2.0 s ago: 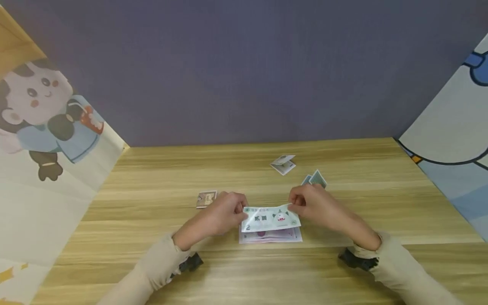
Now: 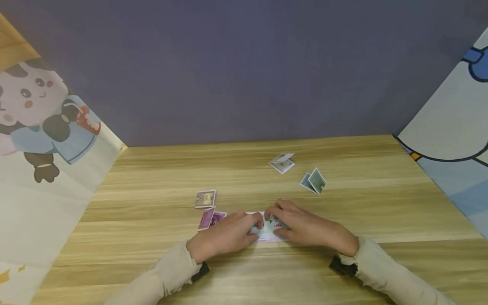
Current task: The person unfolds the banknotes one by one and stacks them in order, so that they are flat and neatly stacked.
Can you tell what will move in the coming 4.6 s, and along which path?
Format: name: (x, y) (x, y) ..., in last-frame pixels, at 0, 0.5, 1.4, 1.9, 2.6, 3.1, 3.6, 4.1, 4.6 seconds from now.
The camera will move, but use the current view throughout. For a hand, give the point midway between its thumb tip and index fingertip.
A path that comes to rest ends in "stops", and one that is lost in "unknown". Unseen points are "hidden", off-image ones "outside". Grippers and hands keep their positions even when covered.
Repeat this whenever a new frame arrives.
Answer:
white 1 banknote: (282, 164) (282, 164) (282, 164) (278, 160) (274, 170) (269, 174) (262, 191) (268, 188) (269, 210)
left hand: (263, 234) (263, 235) (246, 192) (249, 172) (265, 164) (267, 169) (266, 180) (253, 201) (254, 213)
right hand: (273, 228) (274, 225) (290, 168) (281, 159) (277, 169) (271, 170) (273, 187) (284, 195) (281, 201)

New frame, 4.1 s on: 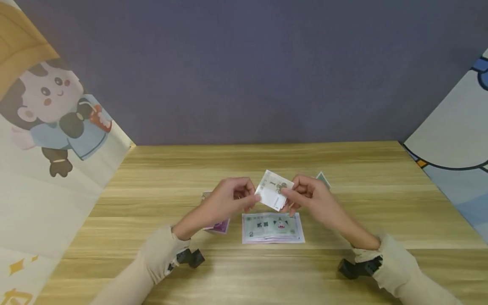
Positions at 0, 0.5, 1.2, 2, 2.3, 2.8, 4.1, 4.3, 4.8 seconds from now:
white 1 banknote: (274, 190) (275, 211) (274, 223) (275, 216) (277, 219) (274, 224) (273, 228) (271, 226) (273, 217)
left hand: (259, 201) (259, 213) (260, 220) (255, 205) (258, 215) (258, 226) (265, 237) (266, 238) (265, 228)
right hand: (290, 197) (286, 202) (277, 209) (289, 212) (287, 212) (284, 219) (281, 238) (281, 236) (282, 228)

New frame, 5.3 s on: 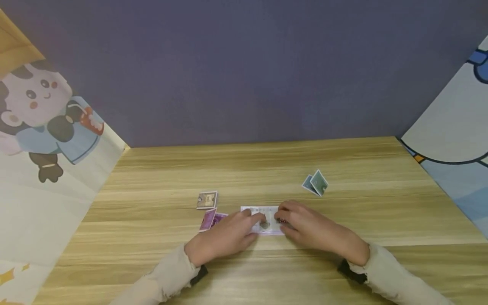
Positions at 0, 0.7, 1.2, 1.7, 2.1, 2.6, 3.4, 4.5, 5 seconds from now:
dark green banknote: (315, 183) (315, 183) (315, 183) (314, 185) (311, 191) (299, 190) (292, 178) (262, 193) (272, 199)
left hand: (264, 230) (247, 202) (274, 201) (306, 213) (302, 207) (294, 186) (286, 176) (257, 188) (251, 203)
right hand: (281, 224) (290, 205) (328, 174) (320, 184) (315, 188) (300, 190) (299, 165) (275, 190) (283, 198)

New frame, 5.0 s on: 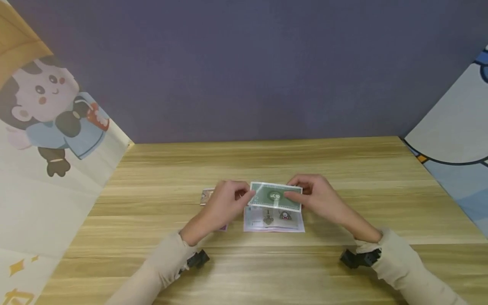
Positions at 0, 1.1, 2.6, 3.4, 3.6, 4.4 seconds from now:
dark green banknote: (275, 197) (274, 213) (268, 216) (270, 224) stops
magenta banknote: (223, 228) (223, 228) (223, 228) (212, 220) (210, 220) (213, 223)
left hand: (255, 200) (255, 219) (263, 221) (214, 212) (212, 216) (217, 220)
right hand: (287, 195) (285, 213) (279, 220) (238, 209) (224, 211) (227, 223)

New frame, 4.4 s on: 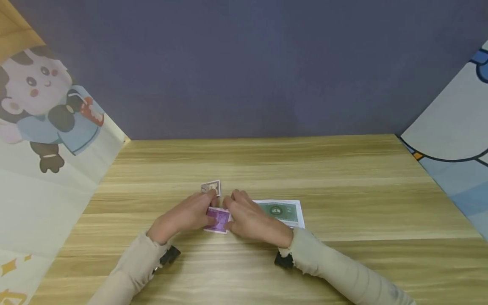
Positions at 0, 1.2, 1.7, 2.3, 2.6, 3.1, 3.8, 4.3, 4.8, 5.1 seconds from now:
magenta banknote: (217, 220) (237, 202) (261, 202) (277, 202) (280, 209) (278, 213) (270, 214) stops
left hand: (217, 217) (236, 192) (260, 199) (255, 196) (261, 203) (259, 209) (260, 212) stops
right hand: (227, 220) (238, 193) (263, 195) (288, 193) (290, 200) (288, 206) (275, 219) (276, 221) (276, 218) (276, 215)

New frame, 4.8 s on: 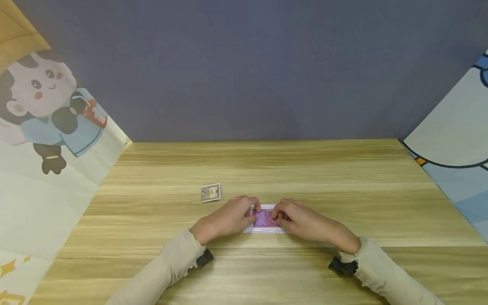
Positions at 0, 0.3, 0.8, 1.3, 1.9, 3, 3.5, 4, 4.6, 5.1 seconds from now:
tan brown banknote: (211, 192) (211, 192) (210, 193) (209, 193) (209, 195) (210, 199) (227, 189) (261, 210) (275, 210) (274, 217)
left hand: (261, 219) (261, 218) (239, 196) (206, 187) (206, 193) (207, 198) (221, 188) (259, 200) (256, 206) (259, 219)
right hand: (277, 222) (276, 220) (258, 199) (230, 187) (215, 195) (215, 195) (232, 185) (266, 204) (291, 207) (288, 213)

